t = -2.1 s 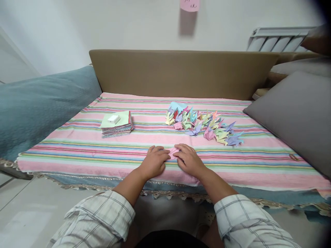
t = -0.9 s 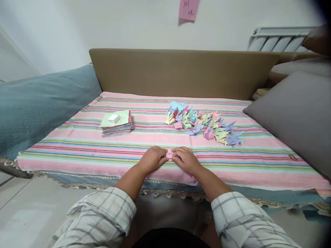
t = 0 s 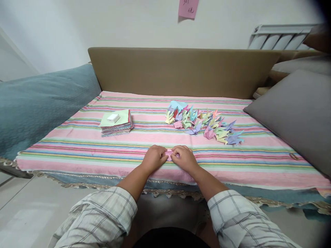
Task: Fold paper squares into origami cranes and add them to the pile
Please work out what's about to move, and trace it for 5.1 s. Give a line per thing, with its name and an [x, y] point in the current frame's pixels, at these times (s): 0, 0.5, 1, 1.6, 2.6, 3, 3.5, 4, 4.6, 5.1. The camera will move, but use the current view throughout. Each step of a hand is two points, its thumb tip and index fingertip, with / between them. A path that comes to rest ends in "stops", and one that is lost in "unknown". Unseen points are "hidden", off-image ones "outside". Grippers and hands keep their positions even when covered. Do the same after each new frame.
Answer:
left hand: [167, 156]/[164, 159] [167, 156]/[165, 157] [166, 157]/[172, 157] [165, 158]/[171, 157] [164, 159]/[170, 158] [160, 159]/[167, 159] [159, 159]/[168, 155] [166, 163]/[167, 160] [168, 154]/[166, 155] [170, 154]/[168, 153]
right hand: [173, 156]/[173, 157] [173, 155]/[171, 151] [175, 154]/[171, 152] [177, 156]/[171, 154] [176, 158]/[167, 154] [176, 158]/[167, 154] [176, 159]/[167, 154] [176, 159]/[170, 156] [172, 158]/[171, 154] [175, 156]/[174, 155]

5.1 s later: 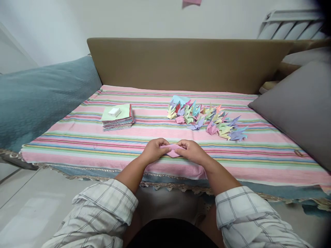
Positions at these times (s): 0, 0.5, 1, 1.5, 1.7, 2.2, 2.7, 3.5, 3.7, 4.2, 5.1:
left hand: [171, 149]/[169, 148] [170, 155]/[174, 149] [173, 166]/[175, 150] [173, 161]/[176, 150] [173, 155]/[173, 151] [174, 151]/[170, 152] [173, 149]/[169, 151] [172, 149]/[168, 150] [172, 149]/[169, 147] [168, 148]/[172, 144] [173, 157]/[177, 152]
right hand: [176, 151]/[175, 150] [176, 149]/[177, 149] [179, 144]/[180, 145] [179, 151]/[175, 151] [178, 153]/[176, 151] [178, 151]/[177, 152] [178, 148]/[178, 152] stops

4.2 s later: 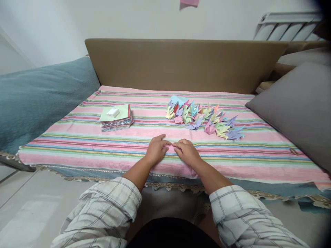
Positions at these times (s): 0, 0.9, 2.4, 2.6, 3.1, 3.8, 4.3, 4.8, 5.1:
left hand: [167, 148]/[171, 144] [172, 157]/[176, 152] [166, 158]/[173, 154] [164, 153]/[170, 154] [169, 154]/[171, 149] [170, 148]/[167, 152] [169, 148]/[166, 152] [170, 149]/[172, 145] [170, 149]/[172, 146]
right hand: [175, 148]/[171, 145] [175, 148]/[172, 145] [180, 151]/[173, 149] [180, 153]/[172, 150] [174, 153]/[173, 151] [174, 149]/[175, 152] [174, 149]/[174, 148] [175, 148]/[170, 144] [175, 149]/[170, 145]

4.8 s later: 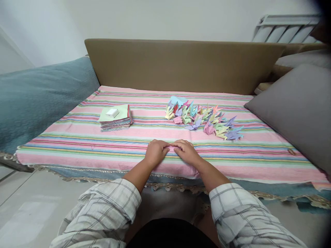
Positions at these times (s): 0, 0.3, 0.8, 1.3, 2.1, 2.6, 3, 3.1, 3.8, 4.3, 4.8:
left hand: [169, 149]/[171, 146] [169, 149]/[171, 146] [164, 149]/[168, 146] [168, 154]/[172, 151] [168, 154]/[172, 152] [169, 153]/[169, 153] [169, 149]/[167, 151] [169, 149]/[167, 151] [169, 150]/[169, 147] [169, 151]/[168, 150] [167, 150]/[166, 151]

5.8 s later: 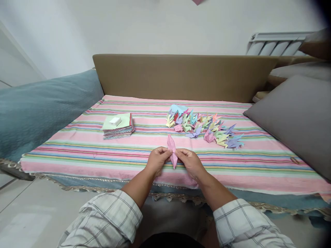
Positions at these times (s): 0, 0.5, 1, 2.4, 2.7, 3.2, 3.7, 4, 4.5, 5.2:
pink origami paper: [173, 152] [173, 152] [175, 151] [176, 152] [176, 153] [176, 154] [177, 153] [175, 155] [179, 163] [181, 162]
left hand: [174, 150]/[170, 153] [175, 151]/[170, 151] [174, 154]/[174, 153] [178, 154]/[174, 156] [178, 153]/[173, 157] [174, 152]/[171, 154] [178, 156]/[169, 149] [179, 157]/[174, 153] [183, 164]/[177, 162] [186, 168]/[180, 166]
right hand: [175, 152]/[171, 151] [176, 152]/[172, 151] [177, 152]/[174, 152] [177, 156]/[176, 154] [177, 157]/[176, 154] [178, 154]/[176, 156] [179, 154]/[177, 153] [177, 157]/[176, 154] [179, 155]/[178, 158] [180, 154]/[180, 159]

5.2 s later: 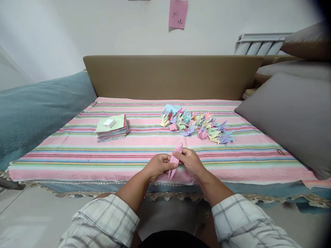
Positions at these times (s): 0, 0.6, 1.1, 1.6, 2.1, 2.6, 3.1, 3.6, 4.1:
pink origami paper: [175, 161] [176, 156] [179, 155] [179, 154] [176, 156] [176, 153] [175, 155] [170, 163] [170, 162]
left hand: [180, 165]/[175, 164] [181, 169]/[174, 167] [177, 162]/[173, 163] [179, 163]/[173, 162] [180, 162]/[177, 166] [180, 162]/[178, 165] [169, 155]/[170, 147] [166, 163]/[170, 161] [166, 167]/[171, 161]
right hand: [174, 153]/[175, 157] [175, 150]/[177, 154] [179, 146]/[181, 150] [179, 146]/[181, 149] [176, 148]/[178, 152] [175, 149]/[177, 154] [174, 153]/[172, 152] [176, 163]/[169, 161] [174, 161]/[169, 162]

